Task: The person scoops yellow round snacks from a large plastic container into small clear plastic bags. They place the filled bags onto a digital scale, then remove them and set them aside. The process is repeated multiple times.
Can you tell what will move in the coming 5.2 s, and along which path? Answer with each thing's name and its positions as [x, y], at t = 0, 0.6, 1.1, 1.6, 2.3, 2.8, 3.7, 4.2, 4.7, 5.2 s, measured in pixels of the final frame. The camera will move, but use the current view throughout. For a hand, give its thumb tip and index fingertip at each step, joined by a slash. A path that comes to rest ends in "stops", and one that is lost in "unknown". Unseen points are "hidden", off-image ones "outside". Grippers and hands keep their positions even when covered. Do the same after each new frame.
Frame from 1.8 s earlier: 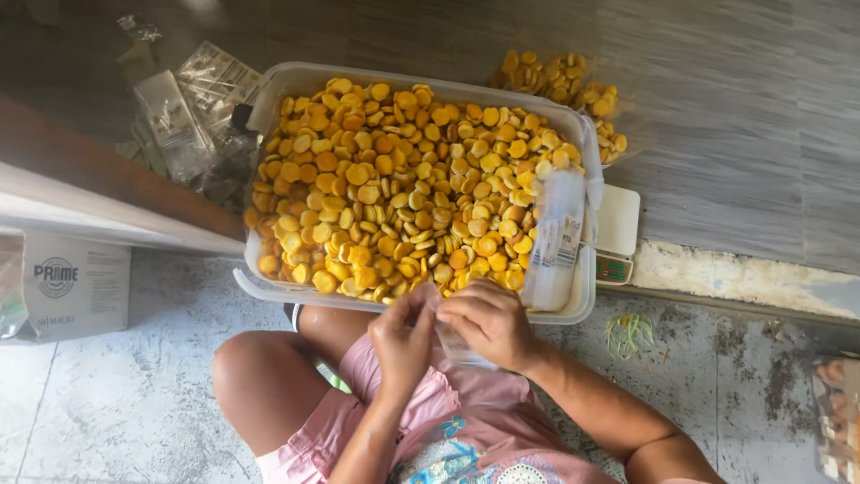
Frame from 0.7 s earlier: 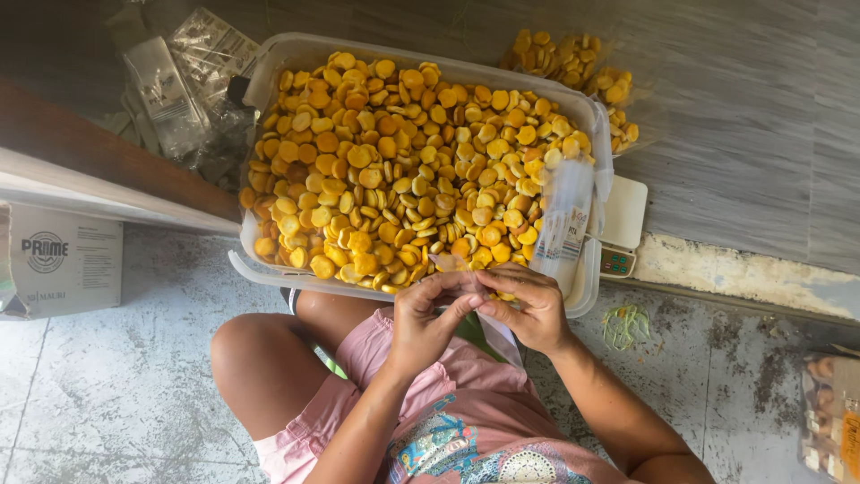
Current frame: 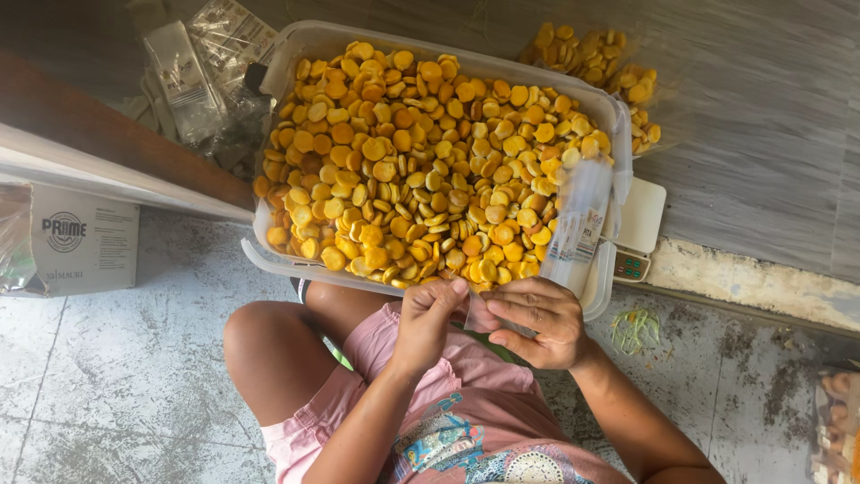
clear plastic bag with white label: [480, 313] [473, 321] [481, 325] [484, 336] [511, 286] [517, 195] [485, 275] [506, 367] [496, 345] [406, 289]
left hand: [459, 285]/[469, 306] [473, 299]/[479, 306] [472, 299]/[483, 313] [472, 304]/[483, 320] [490, 272]/[481, 241] [475, 242]/[492, 204] [582, 369]/[614, 312] [477, 370]/[476, 275] [477, 333]/[461, 258] [319, 291]/[329, 230]
right hand: [490, 335]/[492, 301] [487, 307]/[488, 286] [486, 323]/[487, 298] [492, 324]/[488, 306] [532, 277]/[525, 274] [554, 202]/[534, 185] [430, 286]/[447, 238] [454, 335]/[445, 348] [441, 316]/[450, 323] [492, 288]/[464, 292]

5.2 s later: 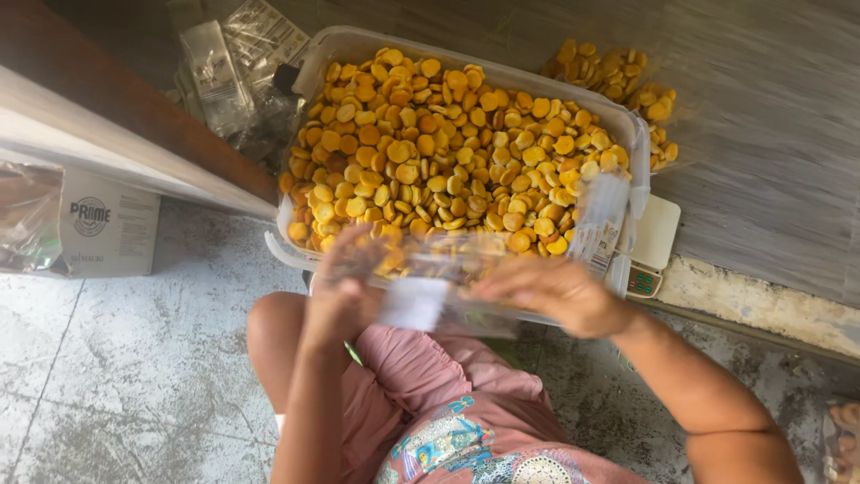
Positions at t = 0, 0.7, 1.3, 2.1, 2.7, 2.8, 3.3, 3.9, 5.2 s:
clear plastic bag with white label: [437, 289] [363, 134] [356, 138] [384, 167] [422, 157] [422, 160] [423, 188] [405, 153] [420, 169]
handful of yellow round snacks: hidden hidden hidden [462, 182] [504, 88] [477, 95] [415, 195] hidden hidden
left hand: [354, 286]/[362, 229] [274, 153]/[333, 131] [267, 165]/[317, 137] [314, 172]/[374, 144] [344, 165]/[396, 155] [346, 166]/[397, 156] [367, 162]/[418, 162] [328, 166]/[376, 151] [348, 169]/[395, 163]
right hand: [520, 293]/[494, 295] [437, 169]/[447, 151] [441, 238]/[428, 180] [464, 196]/[454, 157] [494, 105]/[475, 74] [470, 114]/[448, 82] [428, 214]/[387, 183] [459, 228]/[448, 166] [478, 165]/[468, 145]

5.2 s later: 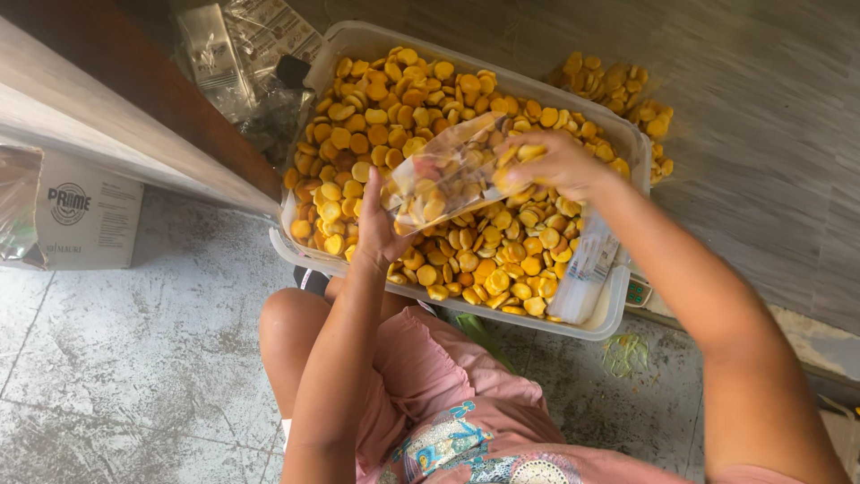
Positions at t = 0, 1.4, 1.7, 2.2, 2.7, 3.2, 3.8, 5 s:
clear plastic bag with white label: [443, 175] [394, 150] [410, 180] [438, 188] [432, 224] [455, 178] [451, 193] [433, 211]
left hand: [370, 170]/[417, 167] [331, 170]/[383, 147] [339, 172]/[390, 157] [353, 183]/[415, 155] [363, 183]/[434, 170] [380, 174]/[434, 170] [386, 178]/[438, 173] [370, 177]/[429, 170]
right hand: [506, 174]/[496, 154] [444, 260]/[445, 183] [460, 229]/[462, 171] [449, 208]/[455, 181] [461, 212]/[453, 195] [547, 145]/[547, 92] [507, 176]/[494, 150] [463, 239]/[449, 195]

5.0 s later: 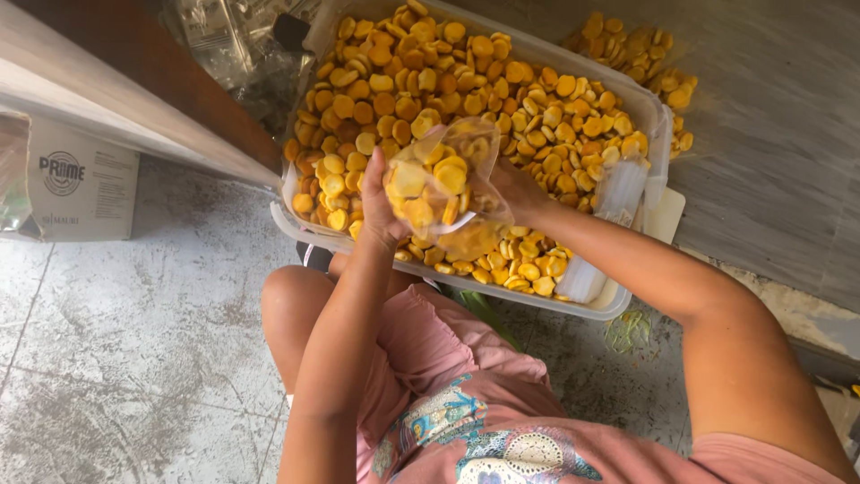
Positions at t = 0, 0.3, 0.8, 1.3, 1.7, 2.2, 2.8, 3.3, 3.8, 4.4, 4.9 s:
clear plastic bag with white label: [441, 184] [455, 146] [458, 160] [459, 170] [459, 175] [434, 161] [452, 190] [470, 160] [471, 158] [469, 188] [677, 274]
handful of yellow round snacks: hidden [540, 131] [529, 125] [477, 168] hidden hidden hidden hidden hidden hidden hidden
handful of yellow round snacks: hidden hidden hidden hidden hidden hidden hidden [575, 119] [499, 147] hidden hidden
left hand: [373, 145]/[437, 138] [380, 140]/[435, 134] [391, 142]/[448, 140] [415, 142]/[467, 149] [407, 148]/[455, 150] [371, 147]/[431, 135] [380, 145]/[439, 144] [394, 148]/[446, 145] [389, 149]/[445, 142] [362, 164]/[460, 148] [393, 181]/[442, 147]
right hand: [472, 214]/[458, 166] [522, 145]/[514, 109] [516, 169]/[504, 117] [485, 193]/[459, 128] [478, 177]/[462, 156] [477, 220]/[483, 152] [474, 172]/[469, 151] [575, 116]/[553, 87] [537, 119]/[543, 101] [506, 253]/[515, 238] [767, 311]/[787, 303]

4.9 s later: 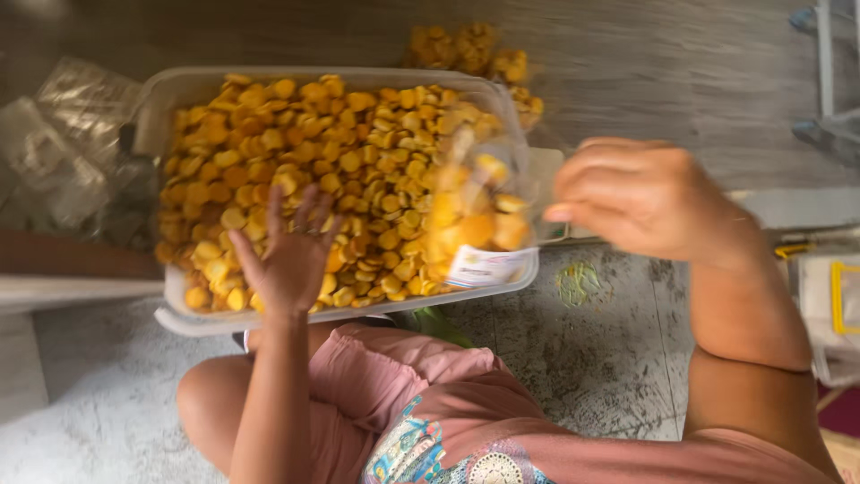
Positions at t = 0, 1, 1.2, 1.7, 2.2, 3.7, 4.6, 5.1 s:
clear plastic bag with white label: [481, 215] [583, 160] [590, 161] [579, 165] [563, 168] [570, 164] [576, 164] [594, 151]
left hand: [234, 232]/[281, 184] [463, 270]/[439, 231] [466, 271]/[440, 234] [465, 274]/[438, 238] [461, 271]/[438, 238] [447, 267]/[430, 245] [456, 276]/[425, 243] [453, 264]/[421, 231]
right hand: [555, 216]/[567, 204] [580, 183]/[600, 155] [604, 169]/[622, 149] [611, 151]/[610, 141] [562, 169]/[558, 146] [583, 151]/[583, 140] [578, 197]/[618, 150] [601, 119]/[604, 119]

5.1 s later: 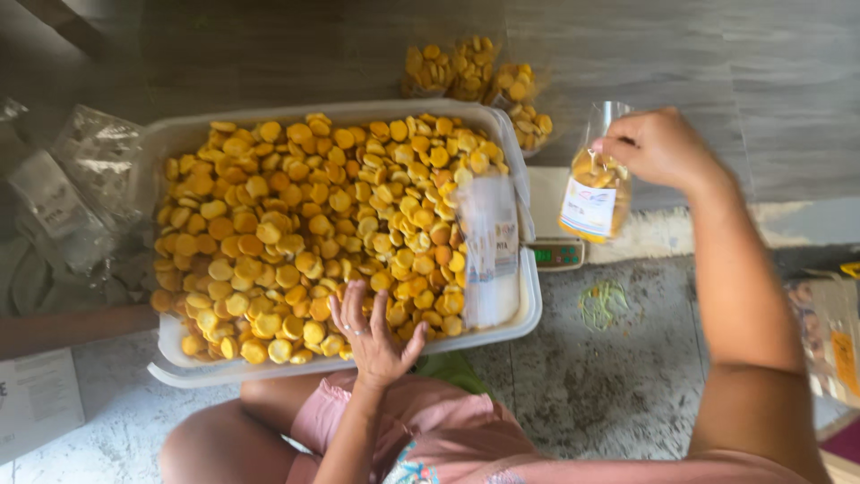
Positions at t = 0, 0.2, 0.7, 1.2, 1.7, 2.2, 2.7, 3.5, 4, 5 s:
clear plastic bag with white label: [597, 181] [533, 106] [378, 66] [382, 73] stops
clear plastic bag with white label: hidden hidden hidden [483, 204] [500, 263] [356, 364] [368, 404] [352, 388] [334, 410] [333, 405]
left hand: [424, 322]/[382, 291] [421, 312]/[381, 281] [415, 299]/[381, 267] [510, 269]/[496, 215] [486, 287]/[496, 247] [334, 341]/[333, 333] [304, 347]/[299, 340] [330, 386]/[322, 367] [319, 394]/[331, 399] [326, 392]/[331, 396]
right hand: [599, 150]/[604, 148] [533, 47]/[540, 45] [378, 63]/[383, 63] [504, 146]/[498, 135] [539, 241]/[536, 241] [351, 355]/[355, 353] [313, 354]/[311, 347] [348, 385]/[337, 367] [344, 446]/[327, 430] [343, 445]/[331, 430]

